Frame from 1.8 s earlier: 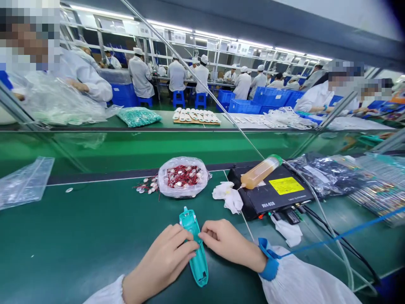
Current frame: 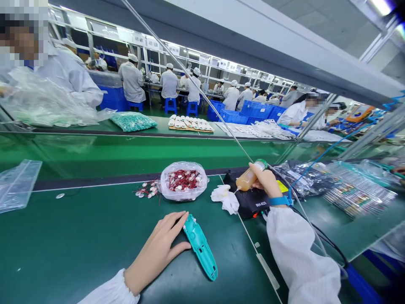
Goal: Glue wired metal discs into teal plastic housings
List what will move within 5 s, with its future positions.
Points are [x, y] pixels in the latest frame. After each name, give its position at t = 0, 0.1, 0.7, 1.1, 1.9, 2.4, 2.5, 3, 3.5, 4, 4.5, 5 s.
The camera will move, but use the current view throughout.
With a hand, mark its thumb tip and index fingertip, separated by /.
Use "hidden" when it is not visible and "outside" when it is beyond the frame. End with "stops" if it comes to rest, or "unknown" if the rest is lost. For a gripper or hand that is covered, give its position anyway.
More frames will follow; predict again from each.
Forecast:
teal plastic housing: [201, 247] [202, 249] [204, 251] [204, 252] [206, 253] stops
glue dispenser bottle with green cap: [251, 175] [252, 175] [261, 168] [263, 169] [273, 176] [275, 174] [278, 174] [267, 176] [266, 176] [265, 176] [286, 189] [240, 201]
left hand: [189, 243]/[192, 216] [190, 244]/[193, 218] [193, 248]/[196, 219] [193, 248]/[195, 219] [191, 240]/[196, 221] [191, 242]/[197, 222] [191, 242]/[197, 222] [191, 241]/[197, 222] [191, 242]/[197, 223] [191, 242]/[197, 222] [192, 241]/[197, 222] [192, 242]/[195, 228]
right hand: [257, 162]/[257, 168] [255, 164]/[254, 172] [259, 163]/[260, 170] [258, 166]/[263, 168] [273, 173]/[268, 171] [263, 176]/[268, 175] [263, 177]/[270, 177] [255, 178]/[262, 178] [254, 178]/[259, 177] [255, 176]/[258, 175] [273, 189]/[281, 184] [235, 203]/[232, 195]

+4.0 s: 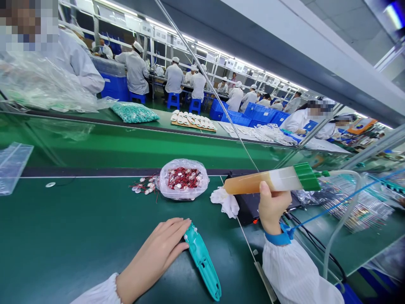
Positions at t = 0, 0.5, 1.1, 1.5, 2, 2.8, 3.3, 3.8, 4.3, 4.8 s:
glue dispenser bottle with green cap: [271, 182] [296, 198] [243, 206] [238, 208] [237, 208] [237, 209] [237, 208] [238, 207] [237, 210] [236, 214]
right hand: [261, 181]/[263, 180] [280, 197]/[288, 191] [238, 208]/[235, 198] [232, 210]/[230, 199] [231, 210]/[230, 199] [231, 211]/[229, 199] [230, 210]/[229, 201] [231, 209]/[228, 199] [233, 217]/[228, 200] [229, 225]/[226, 203]

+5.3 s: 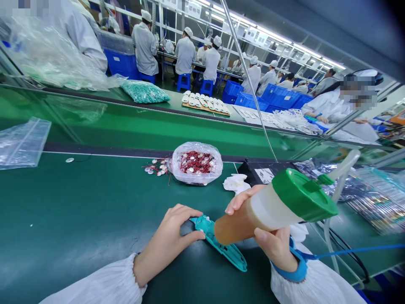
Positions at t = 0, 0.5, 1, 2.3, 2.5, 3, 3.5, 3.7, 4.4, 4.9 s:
teal plastic housing: [220, 242] [224, 247] stops
glue dispenser bottle with green cap: [266, 212] [267, 214] [259, 211] [265, 218] [266, 218] [266, 218] [268, 217] [267, 216] [273, 219] [273, 221]
left hand: [204, 234]/[205, 219] [211, 247]/[211, 222] [214, 256]/[210, 228] stops
right hand: [256, 224]/[251, 198] [259, 232]/[248, 199] [259, 233]/[243, 200] [264, 239]/[247, 206] [267, 240]/[249, 206] [266, 237]/[249, 209] [267, 237]/[252, 207] [267, 238]/[252, 206] [272, 243]/[256, 207] [275, 243]/[257, 210]

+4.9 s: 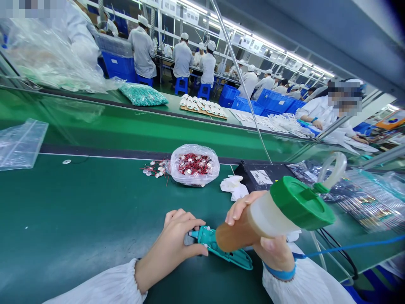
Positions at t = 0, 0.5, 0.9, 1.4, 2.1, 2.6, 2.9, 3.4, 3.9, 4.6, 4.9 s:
glue dispenser bottle with green cap: [266, 218] [264, 221] [266, 213] [267, 213] [269, 215] [269, 213] [269, 211] [269, 209] stops
right hand: [268, 238]/[252, 208] [264, 242]/[249, 207] [262, 232]/[247, 203] [264, 233]/[247, 204] [268, 226]/[255, 203] [270, 231]/[253, 202] [266, 230]/[253, 201] [275, 229]/[257, 202] [270, 227]/[254, 201] stops

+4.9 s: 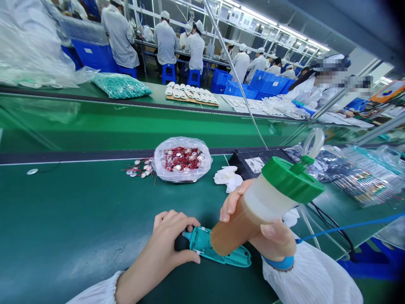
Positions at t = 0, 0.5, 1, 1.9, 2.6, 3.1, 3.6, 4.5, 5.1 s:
teal plastic housing: [219, 247] [218, 246] [218, 246] [219, 246] [219, 246] [219, 246] [219, 246] [213, 225] [213, 225]
glue dispenser bottle with green cap: [261, 206] [264, 204] [265, 202] [268, 202] [263, 204] [265, 205] [267, 206] [280, 186] [285, 179]
left hand: [205, 261]/[200, 232] [205, 260]/[200, 231] [204, 259]/[200, 231] [205, 260]/[201, 231] [206, 259]/[201, 230] [205, 258]/[201, 229] [205, 259]/[201, 230] [149, 218]/[150, 195] unknown
right hand: [267, 230]/[246, 201] [266, 226]/[249, 195] [268, 222]/[251, 191] [266, 224]/[252, 192] [266, 228]/[249, 195] [266, 232]/[248, 197] [267, 233]/[250, 197] unknown

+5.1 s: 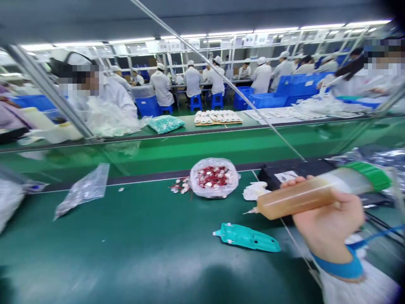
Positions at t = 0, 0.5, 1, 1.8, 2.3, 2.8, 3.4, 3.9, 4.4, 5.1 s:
glue dispenser bottle with green cap: [320, 193] [306, 195] [280, 216] [269, 222] [267, 222] [268, 222] [278, 233] [279, 236] [275, 230] [274, 227]
teal plastic housing: [95, 294] [188, 278] [245, 286] [245, 289] stops
right hand: [335, 193]/[316, 180] [322, 189]/[304, 181] [293, 209]/[274, 195] [277, 222]/[262, 206] [274, 222]/[260, 207] [275, 231]/[261, 211] [279, 255]/[262, 221] [281, 255]/[262, 222] [283, 248]/[264, 219] [281, 247]/[264, 217]

